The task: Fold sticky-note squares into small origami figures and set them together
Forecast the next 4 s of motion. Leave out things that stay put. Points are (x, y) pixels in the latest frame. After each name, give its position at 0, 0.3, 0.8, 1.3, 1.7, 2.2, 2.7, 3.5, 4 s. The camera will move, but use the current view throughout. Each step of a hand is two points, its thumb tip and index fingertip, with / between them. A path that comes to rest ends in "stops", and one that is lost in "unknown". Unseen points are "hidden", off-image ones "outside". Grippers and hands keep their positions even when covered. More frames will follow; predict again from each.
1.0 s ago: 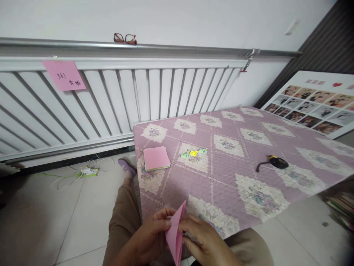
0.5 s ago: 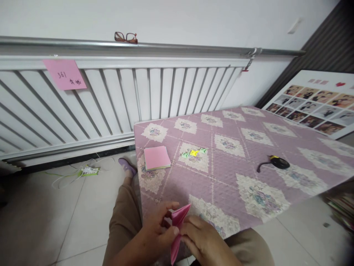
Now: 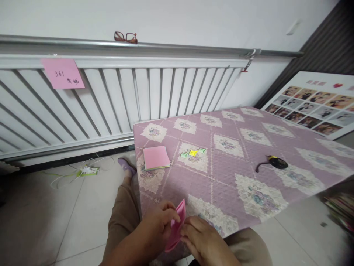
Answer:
folded pink sticky note: (176, 228) (179, 225) (182, 218) (180, 217) (182, 211) (186, 209) (186, 211) (183, 210) (183, 212)
left hand: (169, 223)/(181, 225) (178, 224)/(176, 232) (175, 226)/(167, 228) (177, 208)/(168, 212) (178, 206)/(176, 195) (183, 220)/(183, 224) (183, 223)/(182, 227) (184, 221)/(186, 224) (184, 222)/(186, 228)
right hand: (182, 236)/(179, 237) (186, 236)/(183, 240) (191, 226)/(193, 234) (186, 218)/(194, 228) (187, 211)/(195, 223) (189, 218)/(191, 223) (183, 223)/(181, 221) (185, 215)/(181, 214) (188, 205)/(188, 215)

